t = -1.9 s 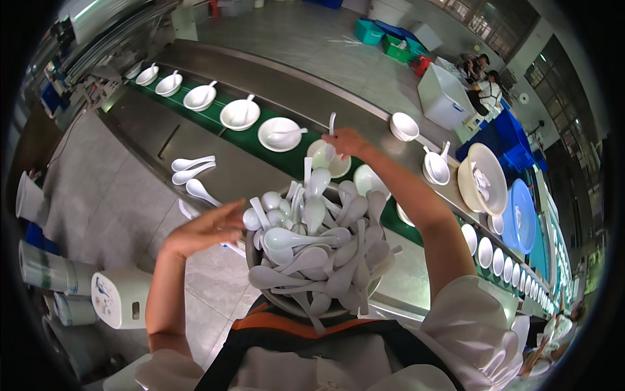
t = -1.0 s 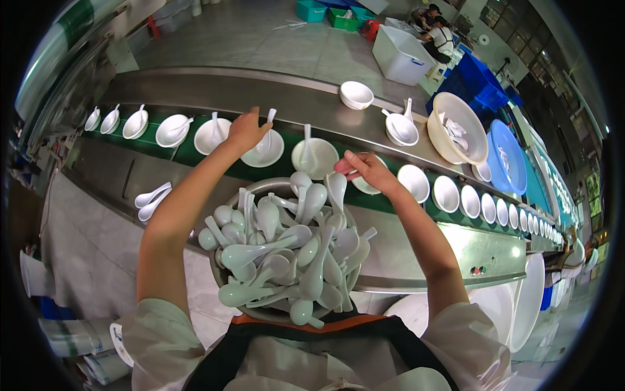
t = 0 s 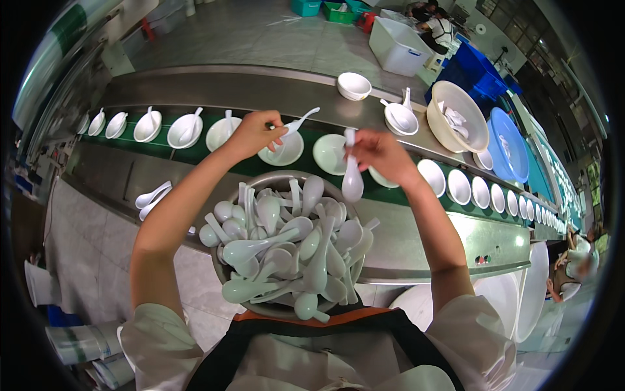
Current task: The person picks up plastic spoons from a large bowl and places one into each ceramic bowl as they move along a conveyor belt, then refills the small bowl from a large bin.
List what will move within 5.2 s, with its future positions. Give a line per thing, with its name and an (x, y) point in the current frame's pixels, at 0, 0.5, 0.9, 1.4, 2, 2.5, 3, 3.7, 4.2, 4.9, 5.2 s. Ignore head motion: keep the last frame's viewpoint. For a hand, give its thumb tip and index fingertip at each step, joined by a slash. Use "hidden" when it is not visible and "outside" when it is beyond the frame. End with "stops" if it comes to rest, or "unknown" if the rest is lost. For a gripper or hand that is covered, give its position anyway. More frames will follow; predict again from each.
white plastic spoon: (296, 123) (309, 140) (269, 137) (269, 137) (269, 137) (269, 137) (269, 137) hidden hidden hidden hidden
white plastic spoon: (352, 170) (349, 146) (318, 147) (318, 147) (318, 147) (318, 147) (318, 147) (318, 147) hidden hidden hidden
white plastic spoon: hidden hidden (361, 141) (330, 144) (330, 144) (330, 144) (330, 144) (330, 144) (330, 144) hidden hidden
white plastic spoon: hidden hidden hidden hidden (288, 196) (294, 122) (258, 155) (191, 140) (134, 123) stops
white plastic spoon: hidden hidden hidden (316, 182) (352, 148) (363, 143) (314, 146) stops
white plastic spoon: hidden hidden hidden hidden hidden hidden (318, 194) (303, 140) (178, 119) stops
white plastic spoon: hidden hidden hidden hidden hidden hidden hidden hidden (310, 133) (193, 120) (193, 120)
white plastic spoon: hidden hidden hidden hidden hidden hidden hidden hidden (248, 196) (253, 214) (271, 150)
white plastic spoon: hidden hidden hidden hidden hidden hidden hidden hidden hidden (345, 197) (353, 119)
left hand: (286, 131)/(280, 134) (311, 156)/(302, 150) (300, 198)/(299, 193) (310, 172)/(305, 169) (285, 206)/(285, 198) (286, 113)/(280, 112) (261, 147)/(253, 132) (205, 160)/(202, 147) (250, 203)/(250, 188) (262, 204)/(258, 198) (271, 113)/(269, 110)
right hand: (351, 151)/(350, 151) (345, 170)/(343, 147) (371, 150)/(369, 140) (312, 194)/(305, 181) (354, 118)/(331, 121) (366, 132)/(364, 138) (330, 193)/(331, 183) (310, 164)/(304, 146) (331, 141)/(325, 135) (352, 201)/(365, 191) (369, 128)/(372, 124)

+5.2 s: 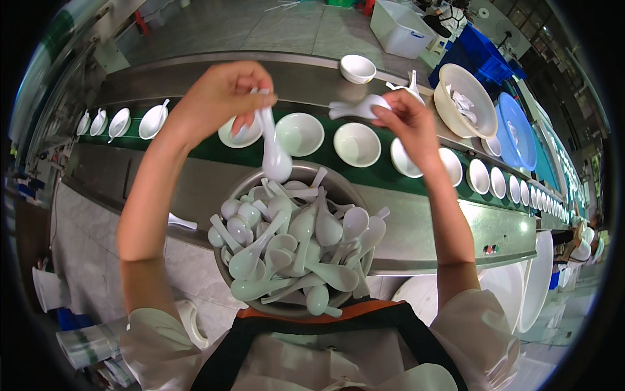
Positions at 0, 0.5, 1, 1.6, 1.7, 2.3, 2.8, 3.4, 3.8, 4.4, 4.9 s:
steel bowl of spoons: (295, 239) (295, 239) (295, 239) (302, 243) (311, 243) (391, 243) stops
white plastic spoon: (272, 145) (244, 120) (244, 120) (244, 120) (244, 120) (244, 120) hidden hidden hidden hidden hidden
white plastic spoon: (361, 108) (291, 126) (291, 126) (291, 126) (291, 126) (291, 126) hidden hidden hidden hidden hidden
white plastic spoon: hidden (233, 116) (344, 105) (350, 136) (350, 136) (350, 136) (350, 136) hidden hidden hidden hidden
white plastic spoon: hidden (366, 134) (363, 122) (402, 143) (402, 143) (402, 143) (402, 143) (402, 143) hidden hidden hidden
white plastic spoon: hidden hidden hidden (308, 197) (316, 199) (386, 181) (339, 131) (334, 135) (334, 135) (334, 135) hidden
white plastic spoon: hidden hidden hidden hidden (384, 225) (445, 222) (444, 149) (405, 152) stops
white plastic spoon: hidden hidden hidden hidden hidden hidden hidden (478, 170) (429, 149) stops
white plastic spoon: hidden hidden hidden hidden hidden hidden hidden (382, 196) (312, 128) (306, 130) (306, 130)
white plastic spoon: hidden hidden hidden hidden hidden hidden hidden hidden (452, 187) (440, 159) (440, 159)
left hand: (271, 103)/(268, 99) (255, 91)/(252, 80) (356, 91)/(350, 78) (297, 192)/(303, 166) (305, 202)/(308, 180) (379, 172)/(374, 167) (342, 118)/(336, 108) (365, 198)/(365, 188) (308, 110)/(302, 108) (402, 211)/(408, 197) (408, 226)/(415, 208)
right hand: (376, 115)/(379, 110) (364, 148)/(367, 138) (346, 113)/(344, 115) (392, 138)/(404, 126) (396, 152)/(402, 136) (455, 214)/(453, 206) (458, 137)/(457, 132) (452, 167)/(453, 161) (470, 173)/(464, 162) (448, 190)/(441, 176) (463, 208)/(461, 201)

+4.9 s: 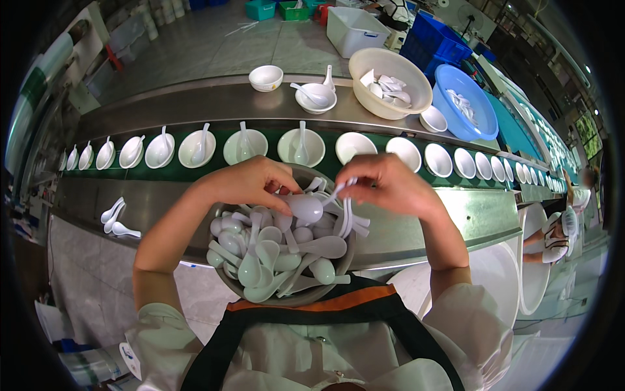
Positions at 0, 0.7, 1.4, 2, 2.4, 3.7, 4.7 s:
steel bowl of spoons: (283, 235) (283, 235) (295, 236) (346, 229) (355, 217) stops
white plastic spoon: (337, 192) (269, 138) (269, 138) (269, 138) hidden hidden hidden
white plastic spoon: (301, 206) (264, 200) (288, 149) (343, 145) (327, 133) (224, 143) hidden
white plastic spoon: hidden (357, 141) (334, 123) hidden hidden hidden hidden
white plastic spoon: hidden hidden hidden (340, 195) (382, 150) hidden (221, 141)
white plastic spoon: hidden hidden hidden hidden hidden (316, 134) (264, 132)
white plastic spoon: hidden hidden hidden hidden hidden (387, 149) (310, 150)
left hand: (287, 217)/(299, 199) (248, 207)/(251, 193) (284, 159)/(283, 157) (331, 150)/(341, 146) (331, 135)/(336, 128) (321, 121)/(312, 118) (343, 129)/(330, 123)
right hand: (347, 193)/(342, 185) (360, 125)/(354, 107) (340, 116)/(333, 92) (368, 194)/(361, 187) (389, 137)/(383, 133) (393, 130)/(394, 125) (411, 174)/(408, 169)

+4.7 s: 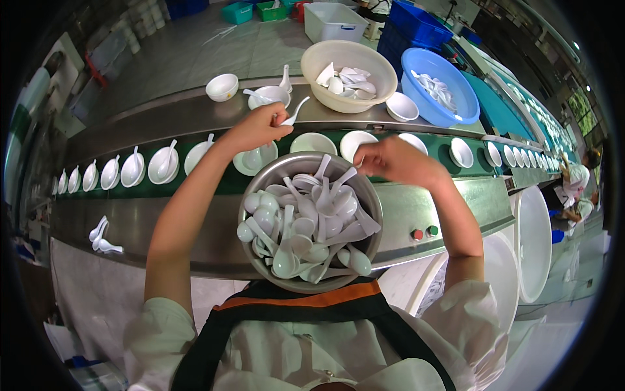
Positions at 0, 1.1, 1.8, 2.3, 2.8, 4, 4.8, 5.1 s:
steel bowl of spoons: (311, 222) (306, 244) (305, 244) (305, 244) (324, 238) (375, 235) (412, 232) (419, 226)
white plastic spoon: (294, 113) (173, 161) (173, 161) hidden hidden hidden hidden hidden
white plastic spoon: hidden (268, 152) (247, 154) (247, 154) (247, 154) (247, 154) hidden hidden
white plastic spoon: hidden hidden (262, 248) (293, 148) (304, 148) (304, 148) (304, 148) hidden
white plastic spoon: hidden hidden hidden hidden (371, 189) (383, 149) stops
white plastic spoon: hidden hidden hidden hidden hidden (416, 140) (449, 151) (449, 151)
white plastic spoon: hidden hidden hidden hidden hidden hidden (436, 238) (426, 136)
left hand: (288, 132)/(273, 127) (270, 204)/(263, 184) (290, 220)/(288, 215) (299, 128)/(291, 118) (320, 181)/(322, 172) (353, 183)/(359, 171) (395, 181)/(394, 171) (396, 181)/(392, 178)
right hand: (361, 172)/(359, 167) (296, 161)/(283, 147) (374, 142)/(367, 136) (369, 190)/(364, 165) (399, 183)/(392, 175) (421, 123)/(419, 122) (439, 231)/(436, 228) (425, 129)/(425, 133)

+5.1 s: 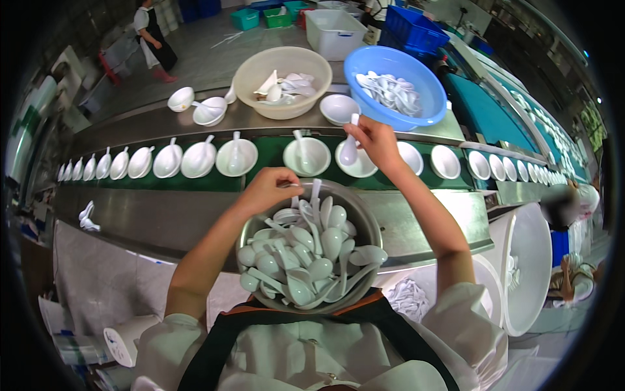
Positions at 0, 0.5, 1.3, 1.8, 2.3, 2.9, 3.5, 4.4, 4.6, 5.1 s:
steel bowl of spoons: (310, 246) (323, 241) (331, 227) stops
white plastic spoon: (350, 143) (314, 153) (314, 153) (314, 153) (314, 153) hidden hidden hidden hidden hidden
white plastic spoon: hidden (310, 187) (308, 152) (275, 151) (275, 151) (275, 151) hidden hidden hidden hidden
white plastic spoon: hidden (338, 207) (359, 151) (359, 151) (359, 151) (359, 151) (359, 151) hidden hidden hidden
white plastic spoon: hidden hidden hidden (338, 199) (351, 140) (301, 145) (253, 152) hidden hidden hidden
bunch of white spoons: hidden hidden hidden (326, 204) (308, 209) (319, 140) (319, 140) hidden hidden hidden
white plastic spoon: hidden hidden hidden hidden (361, 143) (354, 155) (342, 148) hidden hidden hidden
white plastic spoon: hidden hidden hidden hidden hidden hidden hidden (338, 211) (330, 197) (228, 158)
white plastic spoon: hidden hidden hidden hidden hidden hidden hidden (392, 155) (373, 157) (283, 150)
left hand: (301, 193)/(299, 189) (314, 192)/(315, 189) (314, 133)/(305, 121) (311, 209)/(314, 202) (300, 209)/(298, 202) (313, 142)/(319, 150) (320, 140)/(322, 139) (339, 215)/(344, 209) (333, 219)/(340, 214) (244, 144)/(243, 151)
right hand: (346, 134)/(353, 139) (350, 202)/(341, 195) (360, 181)/(358, 166) (338, 211)/(332, 191) (364, 129)/(367, 126) (361, 147)/(361, 128) (346, 139)/(350, 139) (389, 143)/(398, 141) (354, 132)/(359, 128) (296, 156)/(299, 154)

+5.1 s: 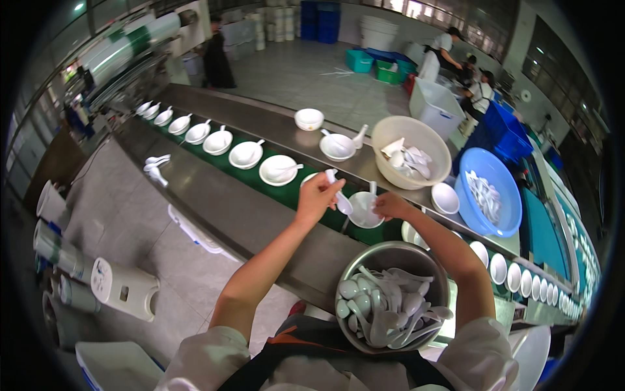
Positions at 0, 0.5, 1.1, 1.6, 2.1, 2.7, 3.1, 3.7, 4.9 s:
white plastic spoon: (372, 203) (396, 215) (396, 215) (396, 215) (396, 215) hidden hidden hidden hidden
white plastic spoon: hidden hidden (426, 249) (403, 220) (403, 220) (403, 220) (403, 220) (403, 220) hidden
white plastic spoon: hidden hidden (387, 292) (387, 217) (344, 186) (323, 185) (323, 185) (323, 185) hidden
white plastic spoon: hidden hidden hidden hidden (444, 233) (415, 226) stops
white plastic spoon: hidden hidden hidden hidden hidden (366, 278) (392, 246) (338, 191) (338, 191)
white plastic spoon: hidden hidden hidden hidden hidden hidden (409, 242) (400, 219) (400, 219)
left hand: (342, 183)/(337, 189) (341, 185)/(336, 171) (374, 301)/(380, 290) (369, 199)/(368, 198) (366, 202)/(363, 190) (365, 284)/(366, 274) (378, 239)/(386, 224) (365, 240)/(364, 231) (357, 260)/(360, 254)
right hand: (375, 212)/(377, 211) (447, 233)/(441, 223) (446, 240)/(443, 237) (409, 246)/(406, 232) (439, 233)/(441, 229) (397, 270)/(398, 258) (410, 253)/(411, 249) (406, 264)/(398, 251) (432, 208)/(434, 209)

